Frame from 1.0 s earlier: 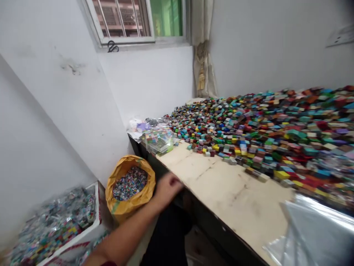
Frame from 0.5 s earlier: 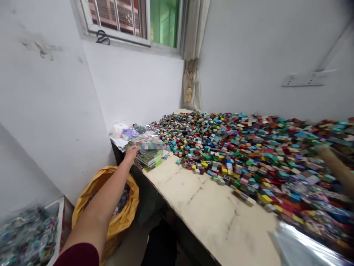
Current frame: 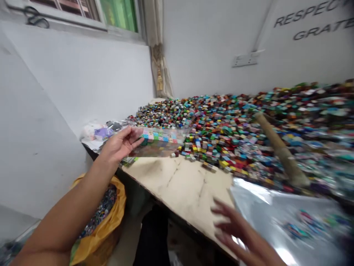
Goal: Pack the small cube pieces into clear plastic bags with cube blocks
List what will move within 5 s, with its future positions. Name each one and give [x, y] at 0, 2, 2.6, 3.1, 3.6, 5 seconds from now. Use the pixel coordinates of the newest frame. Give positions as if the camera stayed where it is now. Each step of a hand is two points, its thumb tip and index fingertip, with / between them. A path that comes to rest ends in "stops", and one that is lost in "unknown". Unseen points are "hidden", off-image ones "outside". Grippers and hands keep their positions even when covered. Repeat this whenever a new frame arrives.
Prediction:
clear bag with colorful cube block slab: [158, 142] [202, 191] [182, 174] stops
bunch of small clear packets of toy pieces: [299, 229] [299, 229] [299, 229] [306, 229] [290, 240] outside
left hand: [131, 129]/[132, 130] [170, 165]/[169, 170] unknown

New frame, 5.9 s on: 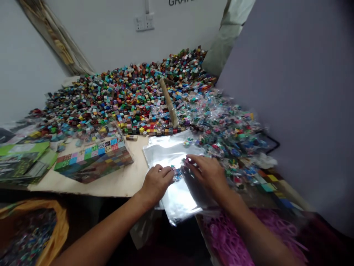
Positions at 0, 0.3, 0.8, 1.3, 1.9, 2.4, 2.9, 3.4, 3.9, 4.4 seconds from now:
bunch of small clear packets of toy pieces: [178, 173] [180, 173] [176, 172] [177, 174] [176, 173] [167, 178] [170, 177] [173, 172] [175, 172] [178, 173]
left hand: [174, 180]/[175, 172] [171, 187]/[179, 176] [173, 181]/[176, 177] [171, 180]/[177, 171] [173, 182]/[177, 175] [170, 187]/[171, 165] [168, 182]/[168, 179] [171, 182]/[177, 175] [175, 185]/[179, 178] [176, 183]/[180, 179]
right hand: [188, 162]/[185, 158] [187, 172]/[182, 167] [184, 174]/[178, 171] [184, 175]/[182, 169] [189, 172]/[186, 164] [179, 181]/[170, 179] [177, 181]/[170, 176] [175, 170]/[171, 167] [177, 169]/[171, 166] [201, 160]/[195, 154]

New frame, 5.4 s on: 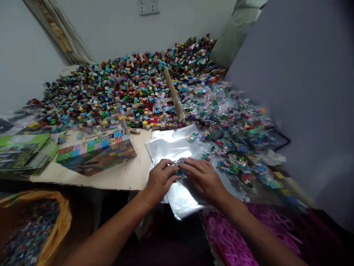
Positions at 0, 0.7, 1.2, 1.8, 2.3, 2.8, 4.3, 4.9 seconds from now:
clear bag with colorful cube block slab: [97, 151] [97, 151] [97, 151] [101, 155] [92, 156] [99, 156] [103, 153] [105, 152]
bunch of small clear packets of toy pieces: [180, 168] [175, 167] [169, 176] [106, 112] outside [16, 70] [156, 101] [155, 113]
left hand: [179, 175]/[180, 169] [176, 173]/[175, 170] [165, 185]/[166, 171] [47, 145]/[42, 134] [27, 149]/[28, 151] [61, 146]/[60, 141] [92, 132]/[96, 126] [78, 132]/[82, 122]
right hand: [189, 173]/[180, 165] [177, 175]/[172, 165] [180, 174]/[178, 166] [96, 124]/[128, 103] outside/[27, 87] unknown

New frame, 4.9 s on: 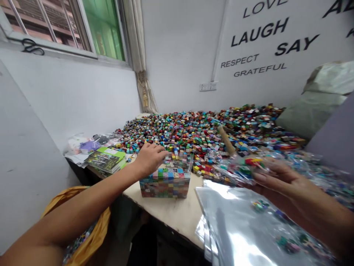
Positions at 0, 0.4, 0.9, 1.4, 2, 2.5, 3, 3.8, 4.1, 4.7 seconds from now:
clear bag with colorful cube block slab: [166, 180] [166, 180] [163, 181] [157, 180] [155, 181] [154, 180] [156, 185] stops
bunch of small clear packets of toy pieces: [241, 170] [245, 171] [196, 148] [144, 145] [147, 141] [151, 159] [148, 168] [147, 169] [145, 170] [143, 167]
left hand: [164, 160]/[167, 154] [164, 158]/[166, 155] [144, 165]/[142, 165] [139, 168]/[138, 166] [139, 173]/[139, 173] [140, 169]/[141, 167] [145, 174]/[142, 155] [134, 168]/[137, 166] [136, 164]/[137, 166] [144, 173]/[145, 162]
right hand: [249, 172]/[250, 166] [249, 174]/[252, 170] [198, 149]/[196, 142] [142, 144]/[145, 141] [146, 142]/[149, 139] [151, 165]/[152, 161] [152, 171]/[150, 164] [146, 169]/[144, 169] [144, 171]/[143, 174] [145, 170]/[148, 168]

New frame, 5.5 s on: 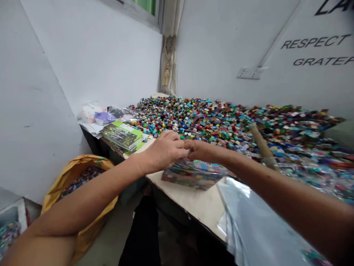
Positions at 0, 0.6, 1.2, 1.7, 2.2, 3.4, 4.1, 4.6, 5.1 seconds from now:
clear bag with colorful cube block slab: [192, 173] [194, 175] [196, 180] [194, 178] [191, 177] stops
left hand: [184, 157]/[185, 158] [188, 153]/[187, 156] [189, 155]/[188, 159] [184, 177]/[175, 149] [184, 171]/[177, 154] [183, 171]/[175, 150] [183, 173]/[176, 149] [170, 154]/[168, 157] [185, 170]/[177, 152]

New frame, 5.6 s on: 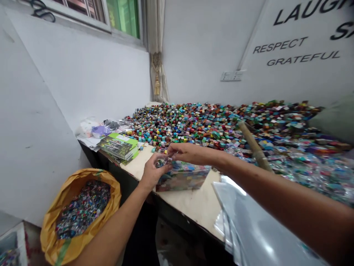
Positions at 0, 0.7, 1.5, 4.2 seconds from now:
bunch of small clear packets of toy pieces: [162, 162] [170, 162] [167, 160] [175, 163]
right hand: [172, 157]/[168, 158] [189, 145]/[183, 139] [172, 162]/[178, 164] [284, 224]/[276, 215]

